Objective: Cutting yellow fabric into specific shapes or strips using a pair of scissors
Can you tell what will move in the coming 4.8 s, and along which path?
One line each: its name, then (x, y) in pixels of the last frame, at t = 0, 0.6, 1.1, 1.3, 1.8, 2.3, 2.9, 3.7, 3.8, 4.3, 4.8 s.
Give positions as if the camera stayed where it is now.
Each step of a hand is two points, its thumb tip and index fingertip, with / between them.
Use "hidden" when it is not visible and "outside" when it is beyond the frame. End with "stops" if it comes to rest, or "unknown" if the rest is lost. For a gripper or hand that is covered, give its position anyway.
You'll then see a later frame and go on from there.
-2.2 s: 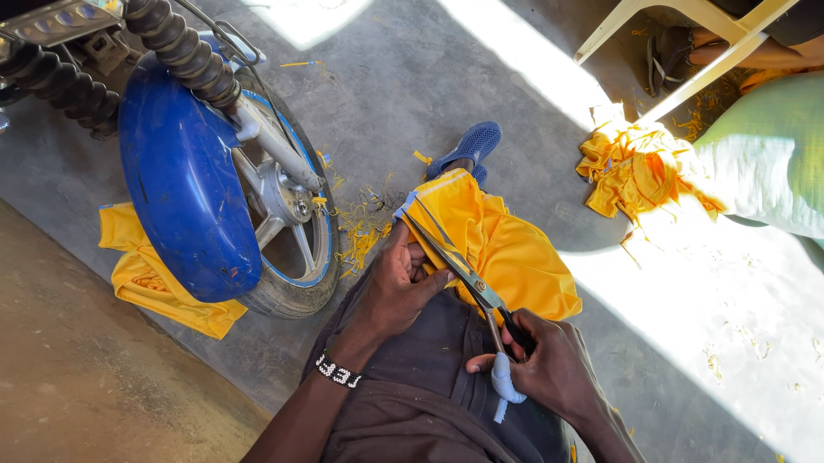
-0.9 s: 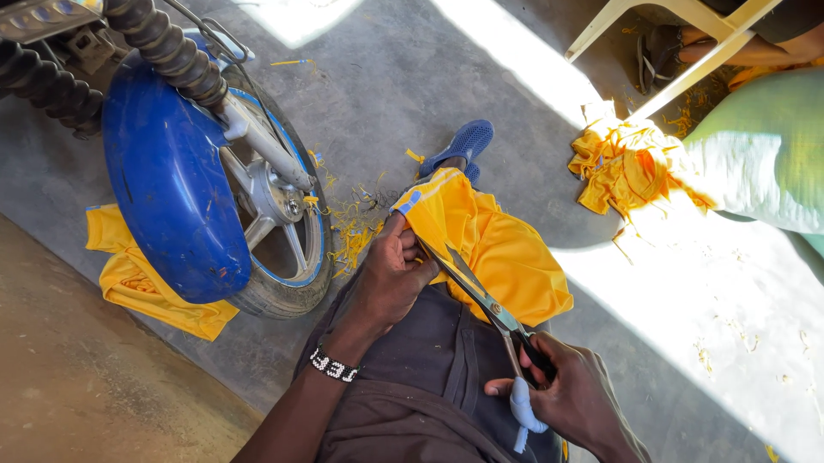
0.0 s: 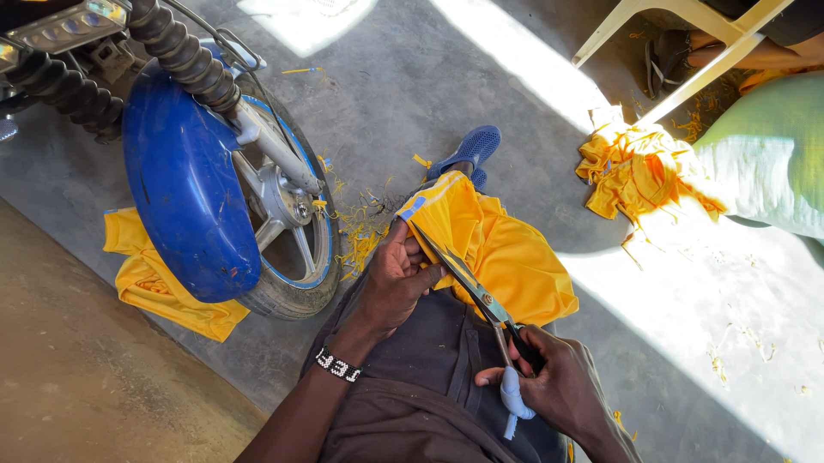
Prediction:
large metal scissors: (487, 301) (486, 303) (482, 300) (485, 300) (491, 310) (505, 311) (537, 302) (512, 345) (514, 339) (508, 344) (473, 294)
left hand: (449, 266)/(437, 225) (444, 263)/(430, 218) (451, 267)/(440, 224) (448, 268)/(439, 228) (443, 261)/(435, 220) (402, 227)/(406, 238) (450, 187)/(446, 200) (436, 272)/(427, 222) (433, 268)/(418, 211) (437, 269)/(425, 228) (447, 275)/(433, 238)
right hand: (472, 380)/(521, 367) (471, 383)/(523, 371) (464, 378)/(513, 366) (474, 371)/(525, 367) (476, 385)/(526, 373) (494, 386)/(540, 378) (519, 378)/(563, 377) (509, 435)/(553, 410) (507, 427)/(551, 406) (504, 435)/(550, 413) (459, 374)/(510, 360)

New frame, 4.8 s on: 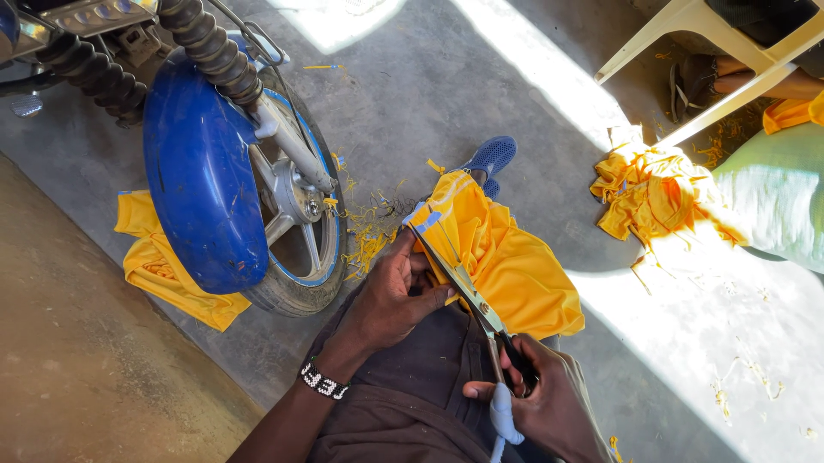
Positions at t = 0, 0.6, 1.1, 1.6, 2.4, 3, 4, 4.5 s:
large metal scissors: (482, 309) (467, 290) (477, 290) (469, 293) (470, 295) stops
left hand: (458, 289)/(446, 251) (448, 286)/(439, 246) (451, 272)/(446, 245) (447, 273)/(438, 217) (448, 277)/(445, 233) (444, 272)/(445, 247) (450, 279)/(450, 238) (439, 281)/(443, 245)
right hand: (460, 390)/(514, 380) (442, 373)/(497, 342) (453, 372)/(503, 353) (446, 374)/(499, 354) (441, 381)/(495, 347) (444, 388)/(502, 362) (446, 386)/(502, 364) (442, 391)/(497, 359)

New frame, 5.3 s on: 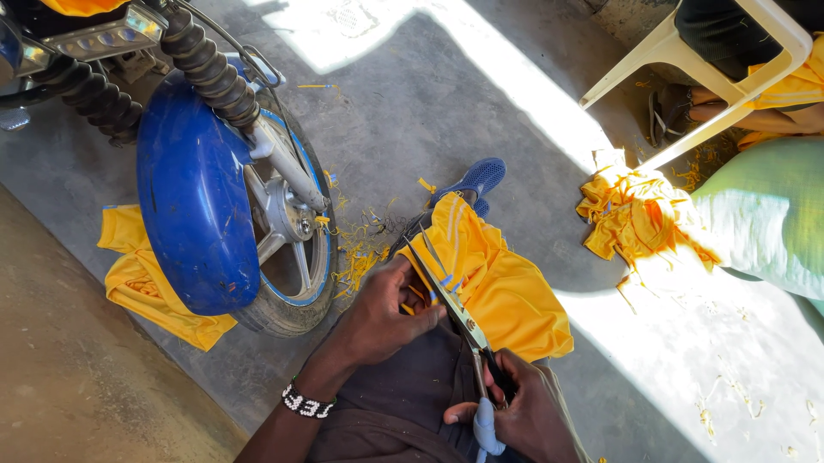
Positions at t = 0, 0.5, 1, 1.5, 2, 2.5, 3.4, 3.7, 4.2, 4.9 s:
large metal scissors: (470, 327) (467, 328) (467, 328) (462, 325) (459, 316) (461, 312) (561, 289) (559, 289) (639, 369) (583, 324)
yellow jersey with pale blue stripes: (489, 278) (488, 278) (487, 279) (487, 279) (488, 279) (490, 277) (468, 267) (463, 267) (471, 309) (446, 334)
left hand: (444, 309)/(437, 287) (433, 309)/(421, 285) (444, 316)/(432, 283) (441, 317)/(430, 280) (441, 320)/(435, 278) (433, 321)/(430, 283) (397, 237)/(393, 244) (367, 240)/(338, 226) (381, 265)/(383, 268) (421, 236)/(424, 215)
right hand: (441, 415)/(493, 391) (439, 414)/(493, 379) (440, 418)/(490, 388) (434, 410)/(494, 388) (431, 402)/(485, 378) (440, 388)/(496, 376) (534, 337)/(557, 351) (536, 335)/(554, 347) (598, 437)/(614, 434) (574, 402)/(594, 391)

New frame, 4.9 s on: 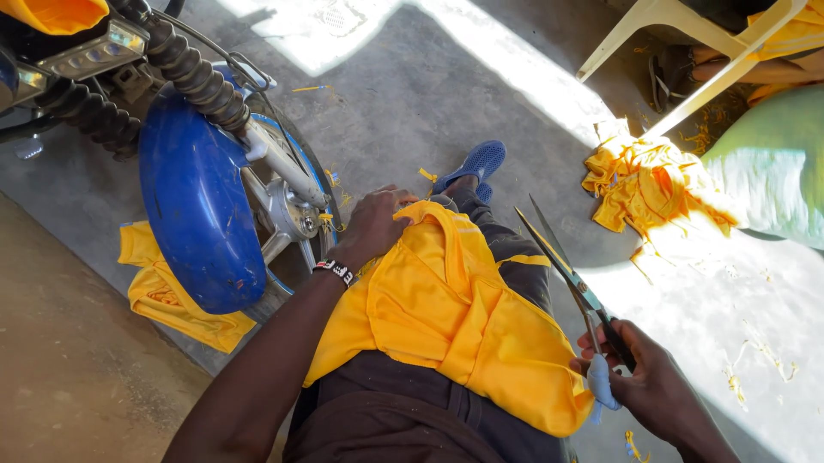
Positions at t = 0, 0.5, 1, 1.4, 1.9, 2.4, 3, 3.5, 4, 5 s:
large metal scissors: (581, 288) (533, 272) (510, 268) (485, 211) (487, 164) (495, 273) (482, 280) (524, 305) (535, 324) (535, 318)
yellow jersey with pale blue stripes: (448, 311) (436, 299) (436, 299) (442, 303) (435, 287) (447, 293) (446, 306) (441, 310) (445, 318) (438, 312)
left hand: (415, 218)/(417, 198) (392, 176)/(398, 175) (350, 249)/(324, 238) (425, 247)/(397, 238) (394, 220)/(387, 195) (404, 283)/(415, 282) (432, 279)/(427, 288) (401, 255)/(402, 255) (423, 290)/(438, 281) (429, 278)/(428, 282)
right hand: (577, 366)/(597, 353) (532, 345)/(547, 329) (507, 333)/(530, 325) (489, 275)/(500, 268) (475, 224)/(483, 222) (484, 337)/(489, 328) (466, 336)/(478, 338) (519, 380)/(560, 361) (542, 391)/(588, 381) (540, 384)/(587, 377)

